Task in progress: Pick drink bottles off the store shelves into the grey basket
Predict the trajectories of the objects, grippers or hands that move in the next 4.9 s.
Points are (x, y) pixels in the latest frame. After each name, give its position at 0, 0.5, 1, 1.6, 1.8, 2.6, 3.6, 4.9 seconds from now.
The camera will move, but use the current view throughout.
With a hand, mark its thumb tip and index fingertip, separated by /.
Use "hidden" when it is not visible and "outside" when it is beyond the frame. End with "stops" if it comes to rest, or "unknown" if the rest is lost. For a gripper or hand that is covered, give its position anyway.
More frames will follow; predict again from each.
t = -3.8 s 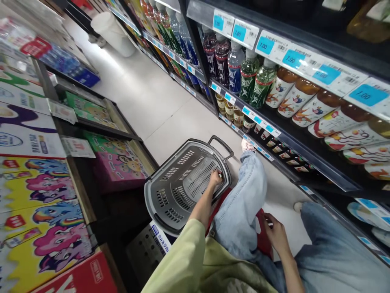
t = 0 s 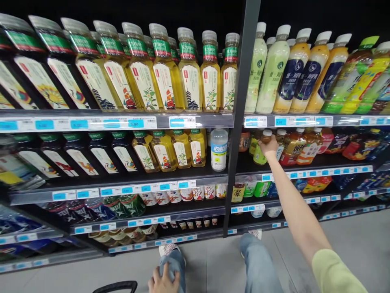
tea bottle with lime-green label: (262, 150) (271, 161) (252, 237) (229, 265) (228, 273) (225, 282) (226, 283) (227, 280)
right hand: (259, 138)/(267, 135) (279, 150)/(282, 153) (264, 217)/(261, 218) (240, 238)/(238, 247) (239, 242)/(237, 252) (230, 247)/(230, 251) (228, 246)/(230, 255) (229, 246)/(232, 249)

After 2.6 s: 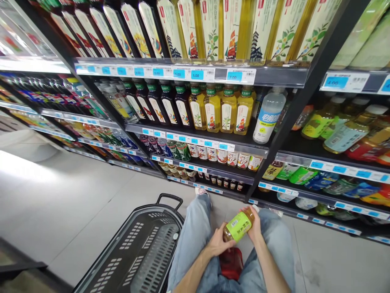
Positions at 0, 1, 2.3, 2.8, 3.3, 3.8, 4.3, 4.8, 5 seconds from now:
tea bottle with lime-green label: (239, 225) (239, 227) (241, 225) (227, 235) (215, 235) (179, 239) (155, 253) (169, 264) (173, 257)
right hand: (249, 206)/(248, 209) (248, 205)/(247, 212) (249, 205)/(250, 208) (230, 236)/(224, 232) (217, 243)/(213, 228) (235, 235)/(234, 232) (234, 236)/(233, 234) (234, 240)/(234, 239) (234, 240)/(234, 240)

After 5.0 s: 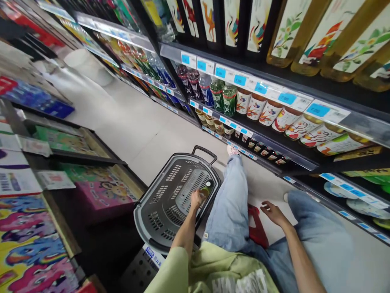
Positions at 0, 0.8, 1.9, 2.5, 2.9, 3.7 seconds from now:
left hand: (204, 197)/(202, 193) (206, 189)/(206, 188) (245, 165)/(240, 162) (242, 163)/(238, 162) stops
right hand: (261, 207)/(260, 205) (260, 204)/(258, 201) (270, 195)/(267, 191) (319, 195)/(320, 189) outside outside

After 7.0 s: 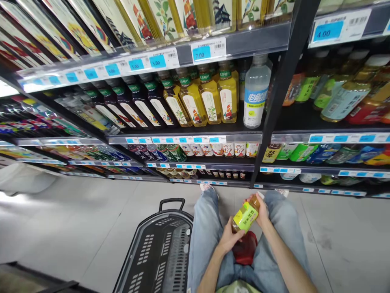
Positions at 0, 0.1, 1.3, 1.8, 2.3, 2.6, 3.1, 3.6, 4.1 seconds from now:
tea bottle with lime-green label: (246, 215) (246, 215) (247, 215) (247, 216) (246, 221) (234, 229) (209, 236) (171, 264) (194, 267)
left hand: (246, 232)/(240, 220) (248, 234)/(239, 217) (248, 234)/(240, 219) (246, 234)/(243, 226) (241, 228)/(237, 216) (239, 227)/(233, 218) (199, 235)/(196, 238) (169, 261)/(166, 266) (197, 269)/(194, 263)

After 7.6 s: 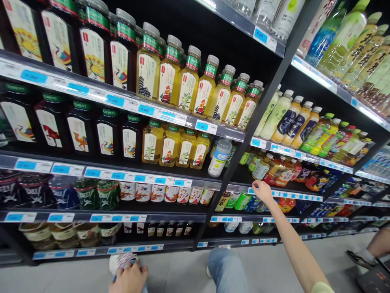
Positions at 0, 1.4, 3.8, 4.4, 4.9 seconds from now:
tea bottle with pale blue label: (262, 168) (262, 169) outside outside outside
left hand: (139, 267)/(138, 270) (139, 267)/(137, 272) outside outside outside
right hand: (254, 186)/(251, 186) (262, 161)/(265, 157) (208, 262)/(208, 270) (207, 263)/(207, 270) (208, 261)/(209, 267)

